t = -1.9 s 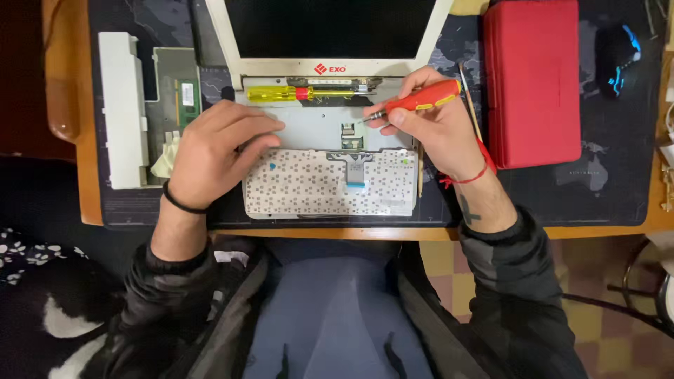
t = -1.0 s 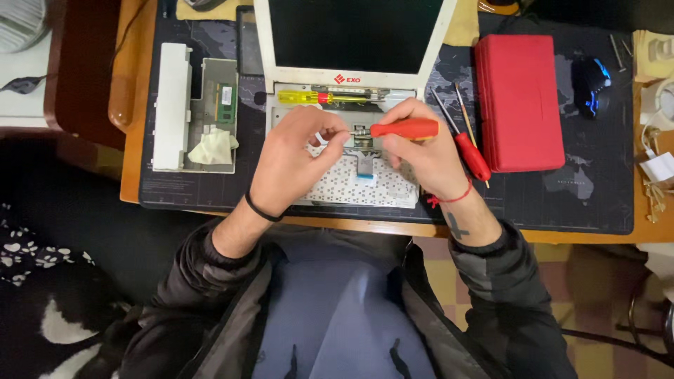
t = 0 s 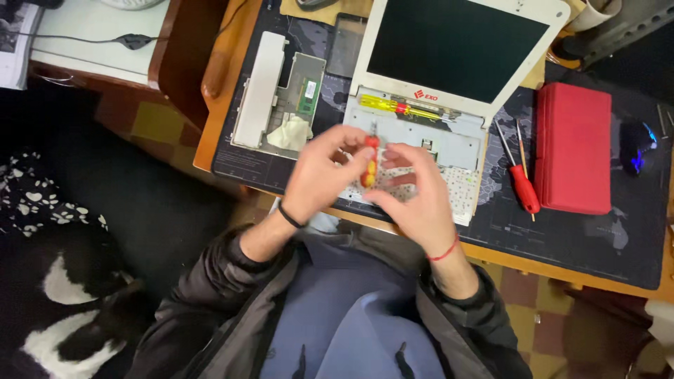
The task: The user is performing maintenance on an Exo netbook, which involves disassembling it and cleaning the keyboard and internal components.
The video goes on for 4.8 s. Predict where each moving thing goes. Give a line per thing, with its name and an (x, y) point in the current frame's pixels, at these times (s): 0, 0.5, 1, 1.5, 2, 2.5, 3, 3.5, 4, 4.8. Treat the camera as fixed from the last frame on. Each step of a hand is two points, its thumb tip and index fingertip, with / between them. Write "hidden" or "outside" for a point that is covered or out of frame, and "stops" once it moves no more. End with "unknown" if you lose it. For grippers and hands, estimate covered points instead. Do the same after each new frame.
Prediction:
short red screwdriver with yellow grip inserts: (370, 158) (328, 117) (329, 119) stops
netbook keyboard with dark keys and white patterned back: (404, 187) (404, 187) (404, 187) (404, 187) (405, 185) (411, 178) (416, 156) (417, 163) (411, 166) (411, 166)
left hand: (372, 152)/(369, 142) (332, 120)/(320, 116) (386, 104)/(389, 96) (348, 208)/(368, 163) (343, 206)/(362, 156) (353, 170)/(357, 159) (353, 122)/(352, 112) (352, 141)/(356, 120) (349, 144)/(353, 131) (295, 139)/(290, 121)
right hand: (359, 191)/(388, 147) (474, 161)/(471, 157) (483, 154)/(478, 152) (468, 231)/(477, 198) (457, 226)/(470, 196) (482, 196)/(477, 194) (489, 164)/(490, 156) (485, 170)/(495, 154) (474, 175)/(486, 159) (431, 167)/(429, 162)

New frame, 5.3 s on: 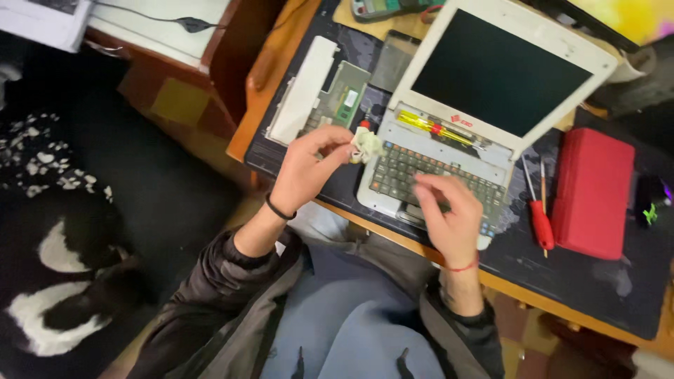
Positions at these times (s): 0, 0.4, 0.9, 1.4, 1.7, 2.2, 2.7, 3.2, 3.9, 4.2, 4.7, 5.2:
pale yellow cleaning cloth: (365, 145) (435, 188) (464, 192) (469, 188) (465, 189) (470, 182) (417, 164) (437, 164) (491, 197) (452, 173) (499, 214) (509, 178)
left hand: (353, 147)/(356, 141) (417, 176)/(426, 173) (442, 182)/(449, 184) (461, 187)/(461, 176) (456, 178)/(458, 178) (397, 199)/(416, 141) (381, 198)/(406, 133) (384, 200)/(406, 136) (394, 198)/(405, 139) (397, 195)/(406, 143) (396, 194)/(404, 152) (396, 195)/(403, 153)
right hand: (419, 185)/(415, 175) (429, 193)/(444, 187) (507, 196)/(474, 181) (472, 201)/(473, 184) (461, 194)/(468, 183) (474, 187)/(473, 187) (396, 191)/(398, 168) (400, 203)/(417, 170) (454, 236)/(467, 203) (413, 219)/(429, 175) (474, 245)/(481, 219) (479, 199)/(494, 176)

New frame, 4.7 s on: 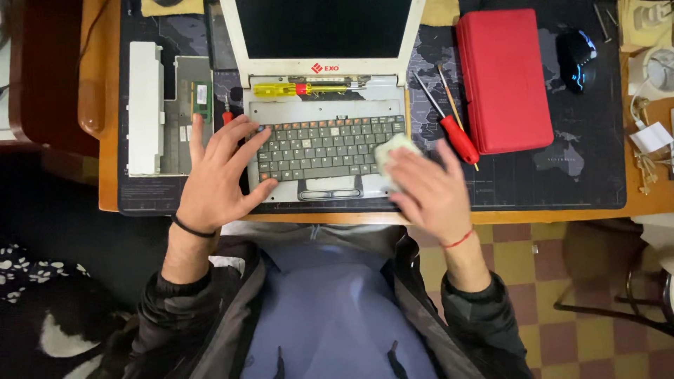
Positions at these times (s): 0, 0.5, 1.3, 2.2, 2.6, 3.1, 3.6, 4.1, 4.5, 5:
netbook keyboard with dark keys and white patterned back: (332, 148) (332, 150) (331, 151) (320, 139) (321, 142) (306, 109) (307, 113) (307, 116) (306, 116) (287, 101)
pale yellow cleaning cloth: (396, 155) (390, 112) (408, 122) (400, 186) (390, 161) (378, 158) (370, 163) (382, 159) (376, 188) (327, 164)
left hand: (281, 179)/(271, 132) (280, 181)/(270, 134) (278, 182)/(271, 118) (246, 135)/(240, 112) (248, 135)/(242, 112) (226, 117)/(217, 96) (227, 121)/(219, 101) (227, 123)/(220, 101) (227, 126)/(219, 106) (208, 118)/(196, 100)
right hand: (383, 197)/(382, 166) (369, 147)/(378, 116) (407, 140)/(409, 114) (414, 190)/(405, 189) (399, 171)/(387, 169) (380, 174)/(367, 171) (383, 168)/(370, 167) (390, 167)/(376, 164) (392, 187)/(374, 194) (337, 171)/(326, 167)

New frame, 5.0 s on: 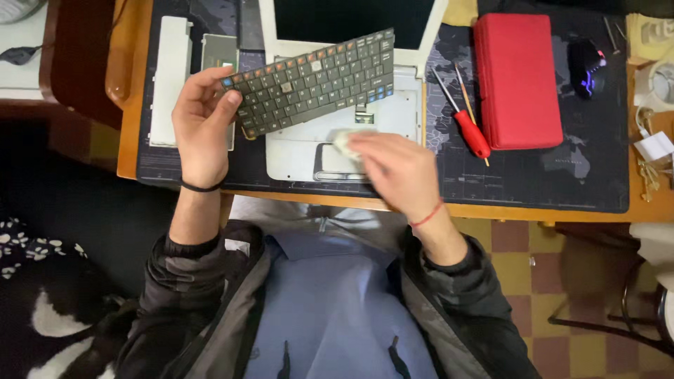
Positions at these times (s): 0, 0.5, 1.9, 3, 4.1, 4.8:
netbook keyboard with dark keys and white patterned back: (313, 83) (302, 76) (351, 150) (347, 140) stops
pale yellow cleaning cloth: (349, 144) (305, 168) (436, 176) (298, 137) (327, 135) (345, 145)
left hand: (237, 93)/(228, 73) (224, 90)/(215, 69) (282, 167)/(292, 177) (302, 180)/(277, 109) (301, 178)/(266, 98) (343, 156)/(343, 149)
right hand: (357, 153)/(347, 147) (313, 190)/(299, 195) (440, 160)/(430, 159) (303, 164)/(297, 152) (316, 177)/(323, 145) (395, 162)/(397, 146)

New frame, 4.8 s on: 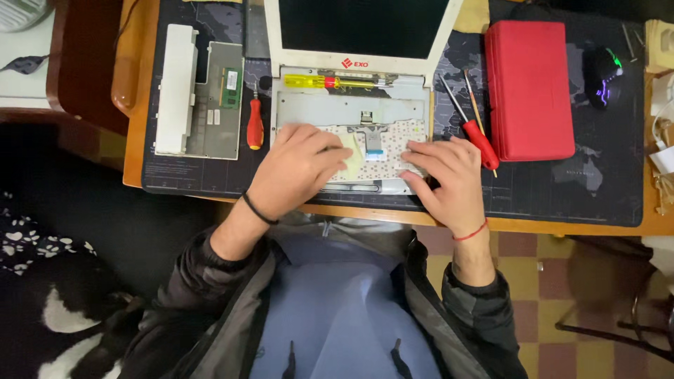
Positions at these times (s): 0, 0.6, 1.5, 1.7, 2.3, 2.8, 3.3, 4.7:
pale yellow cleaning cloth: (349, 156) (360, 158) (408, 127) (413, 138) (402, 140) (386, 166) (416, 152) (421, 155)
left hand: (347, 167)/(347, 159) (353, 159)/(361, 154) (323, 184)/(321, 128) (323, 186)/(319, 127) stops
right hand: (399, 174)/(401, 157) (377, 175)/(388, 145) (394, 163)/(394, 146) (408, 163)/(404, 151) (411, 153)/(398, 138) (394, 185)/(380, 179) (419, 164)/(402, 161) (428, 163)/(410, 159)

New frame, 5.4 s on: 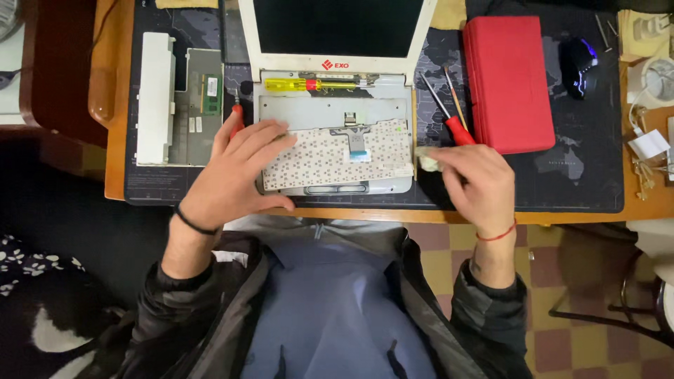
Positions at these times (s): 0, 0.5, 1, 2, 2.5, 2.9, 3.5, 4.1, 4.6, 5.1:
netbook keyboard with dark keys and white patterned back: (337, 155) (338, 143) (340, 121) (304, 85) (325, 103) (309, 113) (187, 106) (197, 105) (170, 103) (159, 100)
pale yellow cleaning cloth: (427, 159) (417, 157) (420, 124) (374, 141) (365, 151) stops
left hand: (299, 209)/(295, 140) (279, 167)/(280, 150) (275, 140)/(277, 127) (236, 130)/(261, 127) (282, 162)/(297, 148) (264, 139)/(278, 134) (153, 140)/(164, 131) (158, 131)/(172, 120) (130, 122)/(136, 113) (125, 115)/(131, 111)
right hand: (445, 161)/(427, 157) (426, 152)/(421, 130) (428, 102)/(432, 96) (362, 151)/(362, 146) (351, 124)/(352, 132) (341, 124)/(340, 131) (300, 148)/(291, 138) (242, 152)/(236, 138) (210, 152)/(219, 124) (167, 150)/(201, 116)

